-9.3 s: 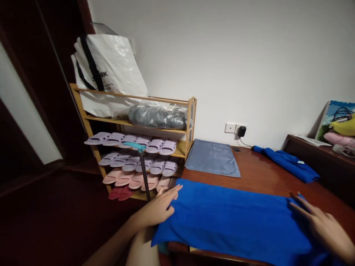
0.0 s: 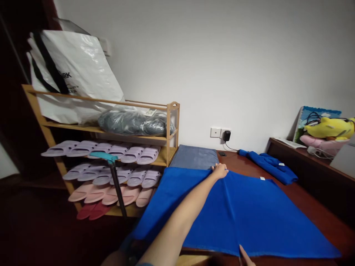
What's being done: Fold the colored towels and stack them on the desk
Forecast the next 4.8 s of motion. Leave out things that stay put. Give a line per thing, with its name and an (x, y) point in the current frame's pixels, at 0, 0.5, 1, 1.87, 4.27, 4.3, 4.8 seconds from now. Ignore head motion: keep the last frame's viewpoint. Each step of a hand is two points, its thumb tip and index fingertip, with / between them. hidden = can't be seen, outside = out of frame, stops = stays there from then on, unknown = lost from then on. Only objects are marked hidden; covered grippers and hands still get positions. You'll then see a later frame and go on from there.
blue towel with white tag: (230, 211) (240, 220) (232, 190) (216, 164) (198, 202) stops
left hand: (229, 170)/(226, 167) (227, 144)/(227, 147) (190, 112)/(184, 113) (178, 119)/(177, 117) unknown

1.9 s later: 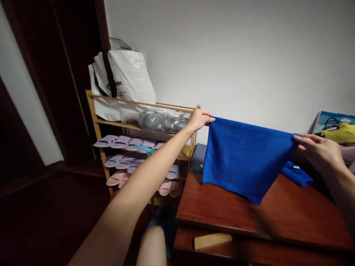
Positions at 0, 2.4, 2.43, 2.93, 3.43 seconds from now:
blue towel with white tag: (244, 157) (220, 191) (220, 191) (219, 192) (222, 191)

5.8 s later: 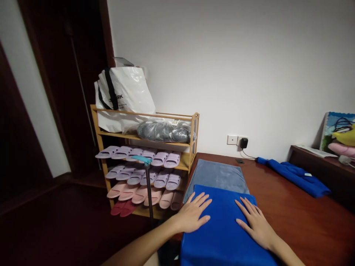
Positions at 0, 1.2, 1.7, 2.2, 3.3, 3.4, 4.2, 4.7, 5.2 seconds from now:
blue towel with white tag: (223, 225) (225, 233) (234, 207) (223, 195) (219, 204) (218, 204) (218, 194) (217, 172) (218, 169)
gray towel: (219, 176) (219, 176) hidden hidden (188, 238) (188, 234) (253, 211) (241, 179) (243, 180)
left hand: (208, 221)/(214, 203) (192, 188)/(190, 190) (188, 152)/(183, 154) (199, 139)/(196, 144) (210, 173)/(207, 167) (209, 175)/(206, 168) (210, 225)/(215, 203) (211, 188)/(214, 178) (211, 184)/(212, 173)
right hand: (240, 223)/(237, 202) (284, 220)/(286, 212) (311, 180)/(310, 172) (259, 154)/(259, 157) (230, 178)/(235, 171) (229, 183)/(232, 172) (228, 221)/(227, 201) (223, 185)/(223, 177) (224, 180)/(225, 173)

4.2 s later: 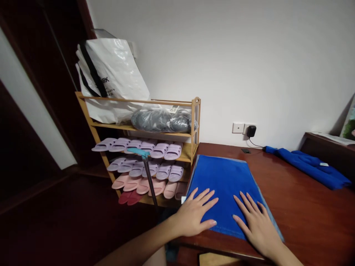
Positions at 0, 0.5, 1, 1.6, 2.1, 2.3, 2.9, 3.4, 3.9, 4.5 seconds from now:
blue towel with white tag: (225, 191) (222, 164) (223, 160) stops
gray towel: (267, 209) (249, 171) (251, 172) (252, 176) stops
rolled blue towel: (308, 168) (308, 168) (308, 168) (308, 168) (307, 167) (302, 171) (286, 216) (251, 221) (237, 208) (241, 215)
left hand: (216, 225)/(221, 199) (216, 180)/(218, 169) (216, 176)/(216, 164) (212, 168)/(213, 161) (212, 168)/(213, 160) (212, 167)/(212, 160) (278, 244)/(269, 204) (210, 215)/(224, 198) (209, 163)/(218, 154) (239, 207)/(237, 200)
right hand: (235, 218)/(234, 196) (228, 177)/(228, 167) (230, 171)/(231, 164) (304, 179)/(308, 183) (310, 184)/(313, 189) (300, 190)/(302, 194) (266, 208)/(265, 198) (284, 230)/(270, 210) (256, 227)/(251, 212) (248, 212)/(246, 206)

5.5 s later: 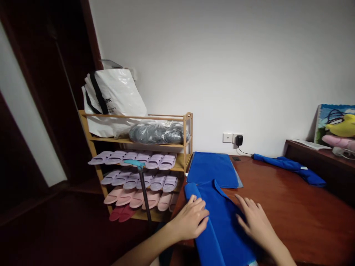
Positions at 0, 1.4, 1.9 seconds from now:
rolled blue towel: (219, 225) (212, 224) (223, 229)
left hand: (207, 219)/(208, 220) (177, 252)/(182, 235) (175, 245)/(177, 241)
right hand: (237, 216)/(235, 198) (247, 223)/(252, 220) (266, 219)/(269, 222)

